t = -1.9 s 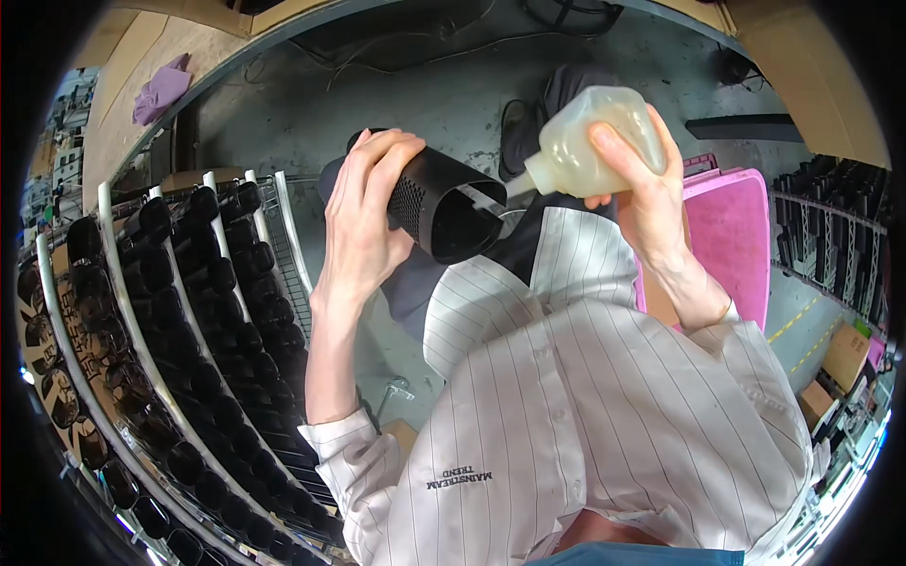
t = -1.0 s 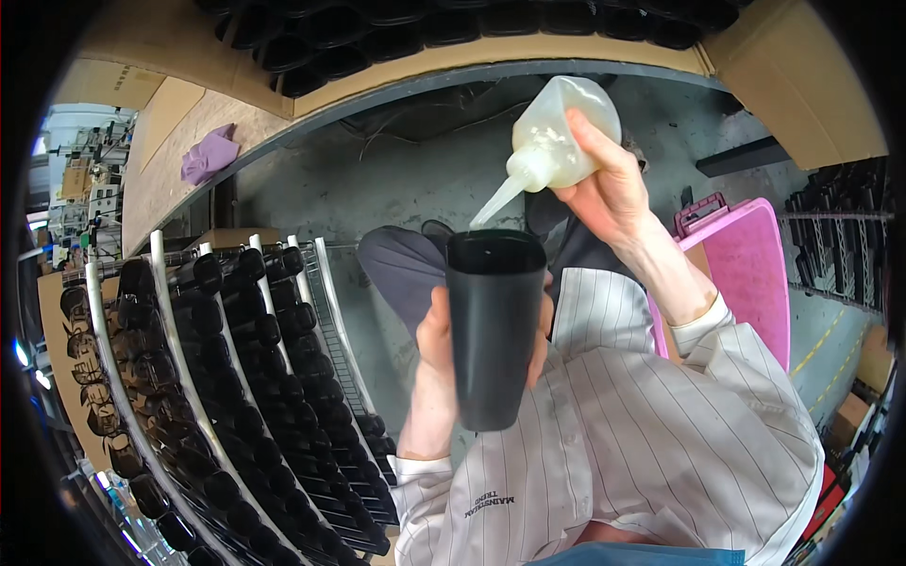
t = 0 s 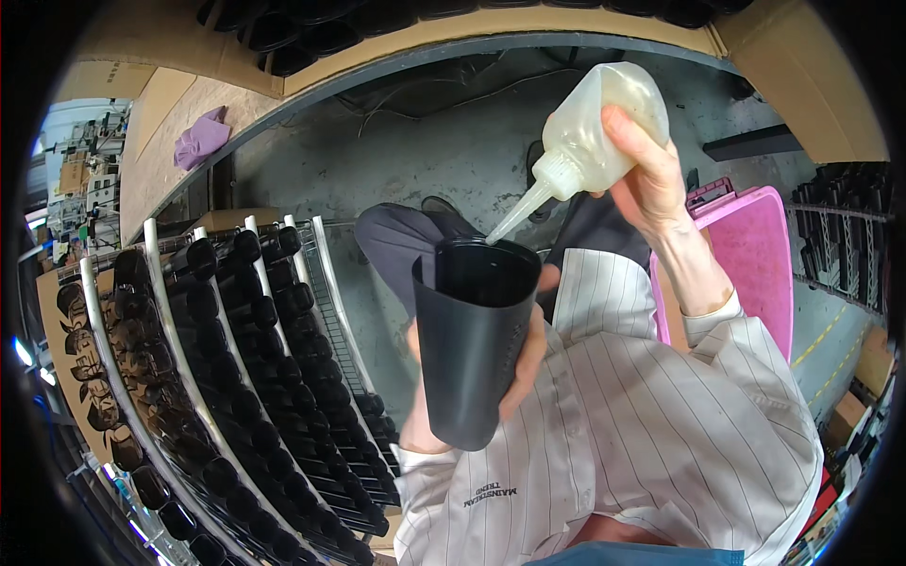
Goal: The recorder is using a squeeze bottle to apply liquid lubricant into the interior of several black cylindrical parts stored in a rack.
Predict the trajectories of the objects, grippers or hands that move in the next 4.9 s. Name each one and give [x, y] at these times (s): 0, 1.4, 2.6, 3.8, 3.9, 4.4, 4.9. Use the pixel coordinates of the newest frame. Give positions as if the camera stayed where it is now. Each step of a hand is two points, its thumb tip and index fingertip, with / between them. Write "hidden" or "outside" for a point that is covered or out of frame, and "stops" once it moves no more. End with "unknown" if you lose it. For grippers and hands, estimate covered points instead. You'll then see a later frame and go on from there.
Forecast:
translucent squeeze bottle: [600, 133] [585, 166] [518, 176] [594, 180] [619, 176] [603, 162] [589, 159]
black perforated cylindrical part: [473, 340] [376, 332] [373, 378] hidden hidden hidden hidden
black perforated cylindrical part: hidden hidden hidden hidden outside [287, 214] [371, 283]
left hand: [426, 279]/[555, 288] [388, 318]/[343, 314] [367, 367]/[384, 382] unknown
right hand: [609, 119]/[586, 85] [586, 168]/[538, 162] [522, 177]/[483, 172] [591, 178]/[605, 141] [615, 177]/[621, 143] [611, 162]/[605, 129] [597, 154]/[601, 121]

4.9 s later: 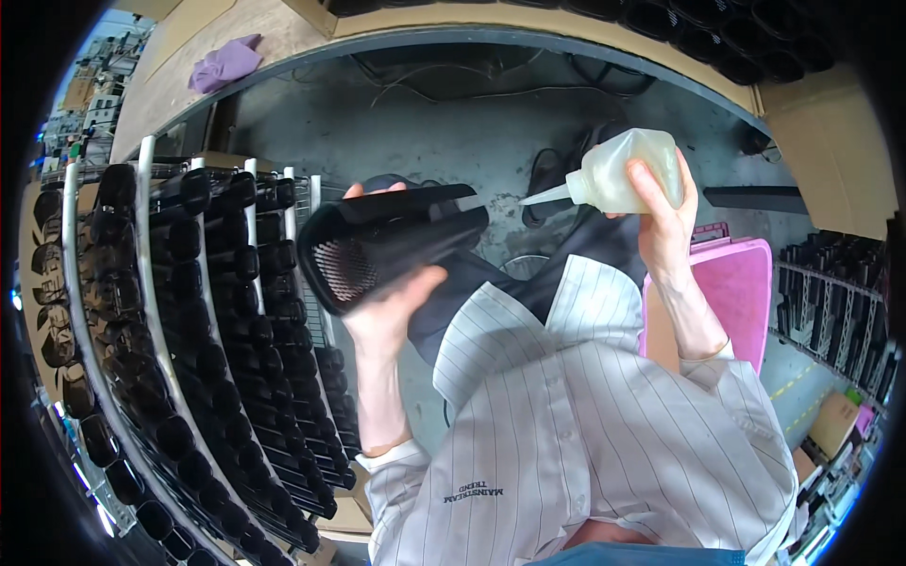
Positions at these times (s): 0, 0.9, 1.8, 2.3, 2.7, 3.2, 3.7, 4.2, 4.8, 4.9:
translucent squeeze bottle: [626, 173] [617, 166] [643, 211] [660, 125] [610, 127] [600, 144] [665, 164] [667, 219] [648, 207] [659, 204]
black perforated cylindrical part: [392, 243] [536, 274] [474, 218] [484, 230] [525, 310] [522, 319] [506, 313] [485, 244] [460, 210] [469, 265]
left hand: [424, 265]/[376, 200] [524, 271]/[527, 205] [464, 239]/[479, 182] [422, 173]/[512, 174] [482, 236]/[599, 261] [516, 251]/[629, 291] [467, 294]/[531, 225] [512, 285]/[449, 182] [474, 244]/[427, 161] [465, 289]/[483, 201]
right hand: [637, 170]/[642, 142] [626, 157]/[629, 138] [658, 196]/[647, 177] [679, 126]/[651, 101] [627, 122]/[598, 96] [615, 140]/[585, 116] [678, 156]/[663, 120] [675, 213]/[687, 187] [658, 193]/[620, 179] [673, 193]/[632, 173]

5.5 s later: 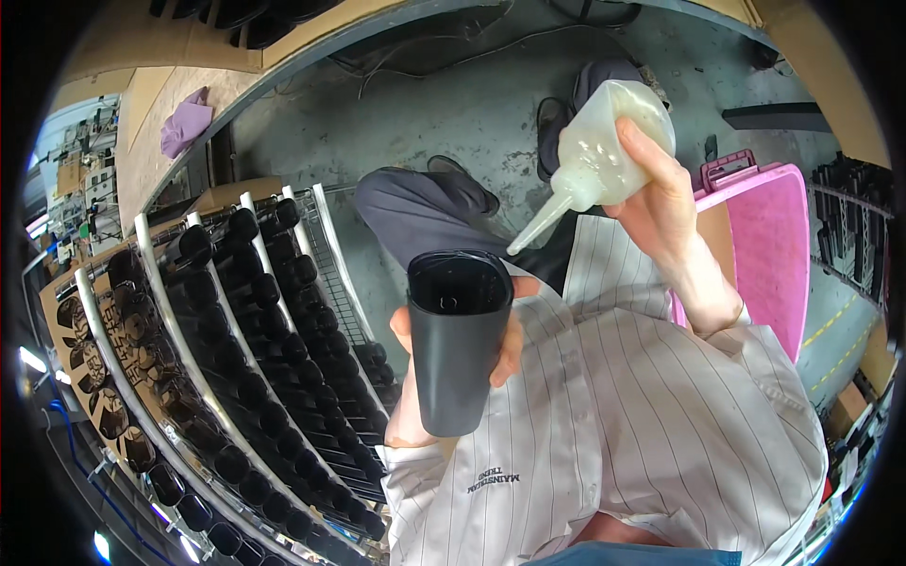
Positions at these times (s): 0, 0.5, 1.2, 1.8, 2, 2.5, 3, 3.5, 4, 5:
translucent squeeze bottle: [612, 146] [548, 118] [567, 125] [668, 164] [681, 135] [644, 131] [636, 133] [675, 93] [637, 113] [610, 115]
black perforated cylindrical part: [457, 340] [445, 342] [439, 345] [429, 285] [437, 280] [362, 221] [403, 229] [371, 224] [362, 215] [517, 276]
left hand: [395, 305]/[532, 278] [400, 286]/[545, 285] [413, 295]/[548, 304] [409, 303]/[435, 211] [443, 310]/[435, 222] [405, 255]/[348, 202] [455, 266]/[391, 189] [448, 261]/[357, 178] [367, 283]/[353, 172] [498, 251]/[471, 185]
right hand: [628, 129]/[591, 115] [562, 104]/[531, 83] [573, 110]/[549, 81] [667, 140]/[608, 130] [685, 130]/[628, 107] [651, 109]/[604, 93] [654, 125]/[643, 84] [690, 93]/[634, 54] [664, 106]/[637, 76] [623, 106]/[626, 77]

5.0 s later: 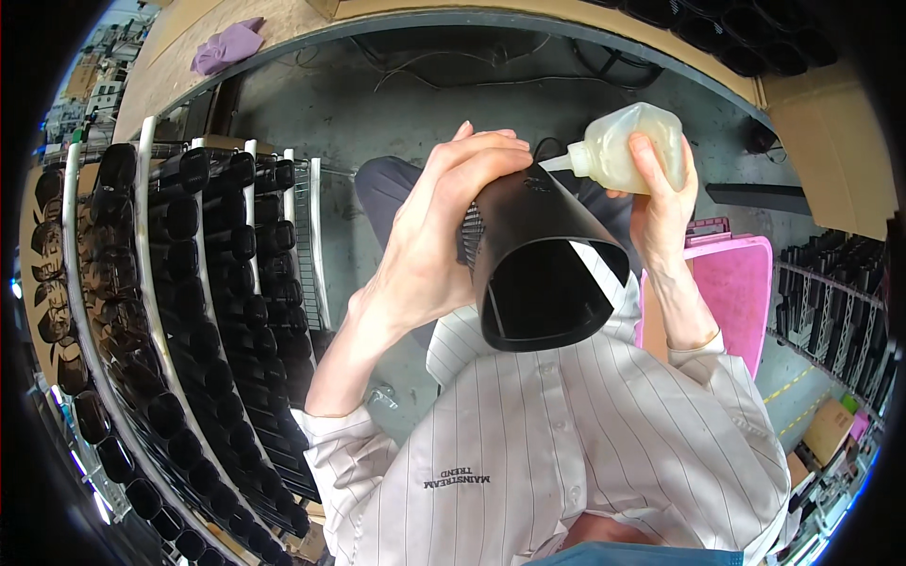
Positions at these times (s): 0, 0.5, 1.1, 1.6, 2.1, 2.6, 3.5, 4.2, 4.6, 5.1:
translucent squeeze bottle: [627, 150] [591, 126] [606, 162] [625, 172] [667, 133] [610, 93] [625, 116] [638, 126] [665, 155] [659, 203]
black perforated cylindrical part: [541, 252] [511, 238] [499, 220] [464, 194] [453, 184] [513, 287] [518, 281] [508, 285] [492, 286] [475, 227]
left hand: [520, 233]/[531, 159] [502, 223]/[521, 155] [456, 216]/[508, 164] [431, 193]/[471, 137] [447, 193]/[479, 146] [466, 224]/[584, 231] [500, 220]/[629, 251] [483, 220]/[616, 244] [405, 251]/[523, 226] [493, 271]/[449, 171]
right hand: [642, 144]/[646, 125] [597, 114]/[603, 102] [603, 154]/[610, 140] [628, 164]/[625, 149] [683, 132]/[647, 105] [628, 85]/[600, 65] [639, 105]/[610, 82] [652, 119]/[630, 92] [673, 148]/[669, 117] [665, 193]/[678, 177]

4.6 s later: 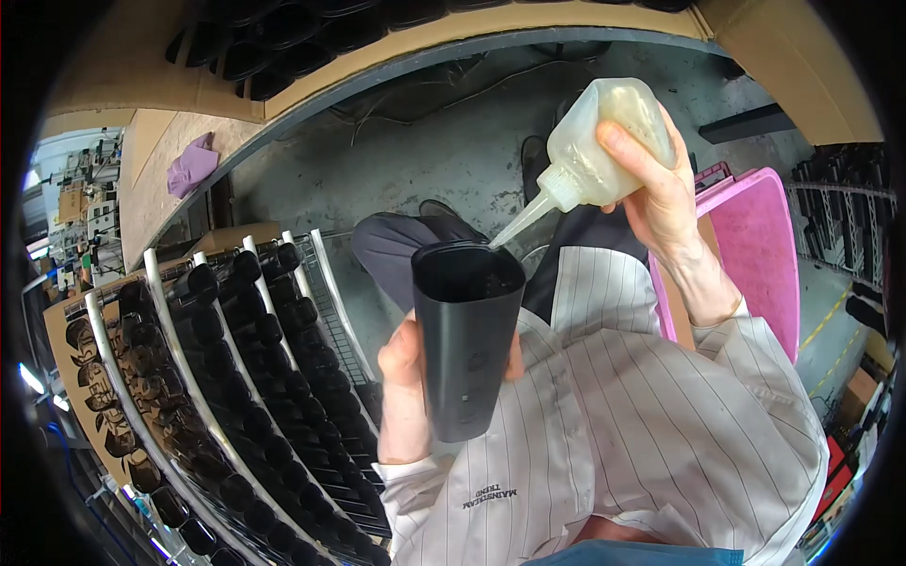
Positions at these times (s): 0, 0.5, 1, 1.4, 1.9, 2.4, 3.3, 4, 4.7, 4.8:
translucent squeeze bottle: [607, 144] [623, 194] [625, 174] [610, 151] [538, 131] [519, 140] [531, 178] [559, 149] [604, 130] [589, 131]
black perforated cylindrical part: [466, 337] [441, 270] [305, 326] [275, 372] [340, 378] [351, 372] hidden hidden hidden hidden
black perforated cylindrical part: hidden hidden hidden hidden hidden hidden hidden hidden [242, 195] [319, 252]
left hand: [378, 329]/[484, 269] [475, 314]/[402, 239] [389, 275]/[345, 240] [380, 317]/[305, 289] [387, 342]/[353, 345] [390, 356]/[389, 370] [406, 415]/[415, 412] [169, 28]/[180, 31] [222, 245]/[223, 179] [276, 278]/[281, 214]
right hand: [609, 137]/[602, 97] [623, 183]/[637, 156] [617, 169]/[582, 169] [611, 152]/[583, 141] [543, 136]/[517, 116] [519, 147]/[500, 122] [538, 171]/[524, 162] [550, 149]/[571, 111] [599, 126]/[609, 108] [589, 128]/[593, 107]

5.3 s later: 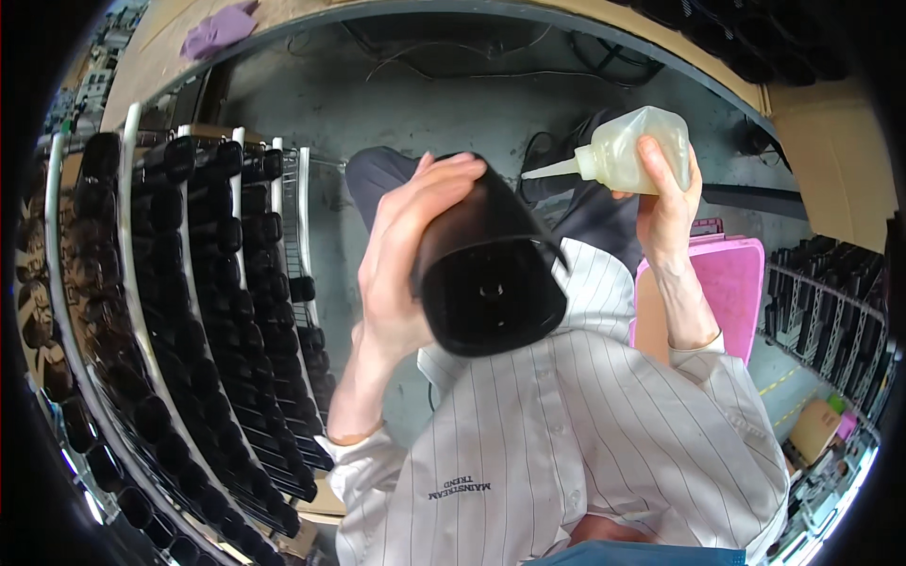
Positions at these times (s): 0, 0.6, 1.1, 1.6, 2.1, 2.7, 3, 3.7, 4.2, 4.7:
translucent squeeze bottle: [637, 151] [620, 152] [601, 132] [601, 134] [631, 179] [658, 103] [614, 107] [623, 121] [642, 125] [687, 170]
black perforated cylindrical part: [484, 259] [536, 255] [513, 245] [523, 242] [476, 196] [485, 224] [518, 285] [515, 297] [511, 294] [492, 255]
left hand: [495, 256]/[476, 182] [527, 254]/[532, 179] [518, 247]/[537, 178] [518, 242]/[543, 172] [465, 211]/[486, 154] [445, 159]/[528, 160] [455, 217]/[593, 237] [504, 217]/[634, 290] [480, 213]/[618, 270] [492, 269]/[489, 181]
right hand: [648, 145]/[647, 125] [634, 144]/[632, 127] [605, 126]/[611, 108] [607, 126]/[609, 111] [635, 177]/[626, 159] [675, 107]/[650, 79] [634, 105]/[601, 77] [638, 121]/[608, 92] [661, 118]/[630, 90] [697, 167]/[689, 134]

